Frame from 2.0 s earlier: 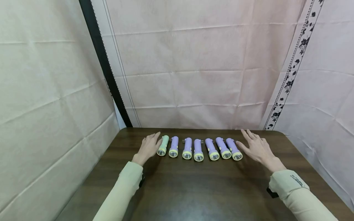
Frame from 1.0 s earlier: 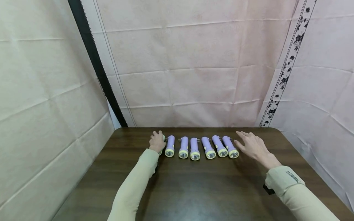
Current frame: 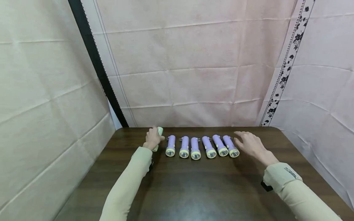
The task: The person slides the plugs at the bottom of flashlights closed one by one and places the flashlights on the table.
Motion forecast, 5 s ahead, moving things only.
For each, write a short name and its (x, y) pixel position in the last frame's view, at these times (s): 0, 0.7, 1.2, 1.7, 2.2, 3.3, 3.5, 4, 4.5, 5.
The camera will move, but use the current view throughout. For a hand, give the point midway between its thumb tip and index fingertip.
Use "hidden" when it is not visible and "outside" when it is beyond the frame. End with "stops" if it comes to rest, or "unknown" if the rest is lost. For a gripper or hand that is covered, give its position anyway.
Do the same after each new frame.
mint green flashlight: (158, 139) (163, 139) (168, 138) (174, 138) (180, 140) (190, 144) (191, 144) (192, 144) stops
left hand: (159, 134) (164, 133) (170, 132) (176, 133) (182, 134) (194, 139) (195, 140) (196, 140) (198, 139) (200, 140)
right hand: (234, 135) (227, 134) (221, 135) (217, 136) (214, 136) (205, 137) stops

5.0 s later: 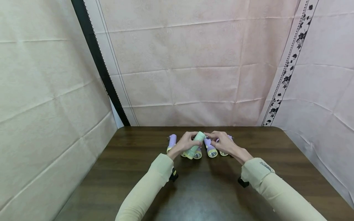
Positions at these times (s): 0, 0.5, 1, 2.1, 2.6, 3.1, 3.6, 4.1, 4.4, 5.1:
mint green flashlight: (195, 145) (196, 146) (197, 147) (173, 164) stops
purple flashlight with yellow rim: (172, 143) (172, 143) (172, 143) (172, 143) (172, 143) (172, 143) (178, 141) (176, 136) (173, 135) (177, 137)
left hand: (202, 140) (202, 141) (204, 142) (176, 158) (177, 160) (174, 140) (176, 134) (171, 135) (171, 132) (180, 130)
right hand: (207, 138) (206, 138) (205, 139) (205, 140) (207, 140) (210, 139) (213, 141) (214, 141) (213, 140) (206, 134)

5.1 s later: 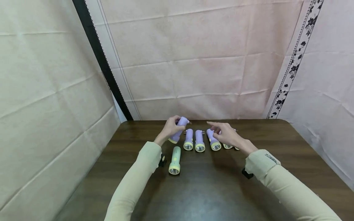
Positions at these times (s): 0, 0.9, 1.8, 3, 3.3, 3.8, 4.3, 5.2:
purple flashlight with yellow rim: (179, 130) (189, 132) (193, 135) (188, 145) (186, 156) (186, 159) stops
left hand: (183, 124) (195, 127) (199, 131) (192, 136) (190, 143) (191, 148) (190, 147) (192, 129)
right hand: (209, 128) (204, 128) (205, 128) (205, 130) (206, 133) (207, 134) (210, 135) (216, 134)

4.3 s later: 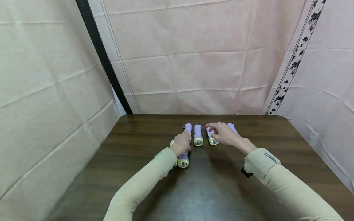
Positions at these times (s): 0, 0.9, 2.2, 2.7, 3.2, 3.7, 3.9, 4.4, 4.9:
purple flashlight with yellow rim: (188, 133) (190, 134) (189, 127) (191, 130) (194, 131) (195, 133) (196, 133) (196, 135) (194, 150)
left hand: (188, 142) (191, 124) (192, 123) (195, 126) (198, 128) (200, 130) (201, 130) (198, 128) (194, 142)

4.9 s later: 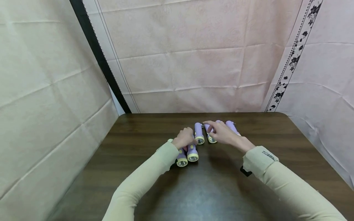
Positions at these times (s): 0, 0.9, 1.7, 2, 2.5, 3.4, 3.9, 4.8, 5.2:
purple flashlight with yellow rim: (199, 133) (199, 133) (199, 133) (200, 134) (203, 121) (201, 124) (201, 125) (202, 126) (203, 131)
left hand: (193, 141) (181, 140) (197, 128) (201, 128) (205, 117) (204, 121) (205, 122) stops
right hand: (206, 128) (208, 132) (216, 131) (220, 131) (220, 125) (212, 124) stops

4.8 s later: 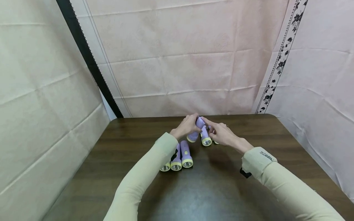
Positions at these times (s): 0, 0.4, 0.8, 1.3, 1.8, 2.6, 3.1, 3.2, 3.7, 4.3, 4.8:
purple flashlight with yellow rim: (196, 129) (197, 134) (197, 146) (197, 150) (197, 152) (196, 154) stops
purple flashlight with yellow rim: (205, 136) (205, 136) (205, 136) (205, 136) (205, 136) (205, 136) (205, 136) (205, 136) (204, 131) (201, 126) (198, 127)
left hand: (200, 125) (199, 127) (199, 137) (199, 141) (200, 143) (201, 134) (204, 129) (205, 131) (205, 127) (203, 123) (200, 124)
right hand: (205, 125) (207, 124) (208, 127) (210, 129) (212, 130) (213, 129) (216, 129) (217, 129) (220, 129) (217, 125) (210, 126)

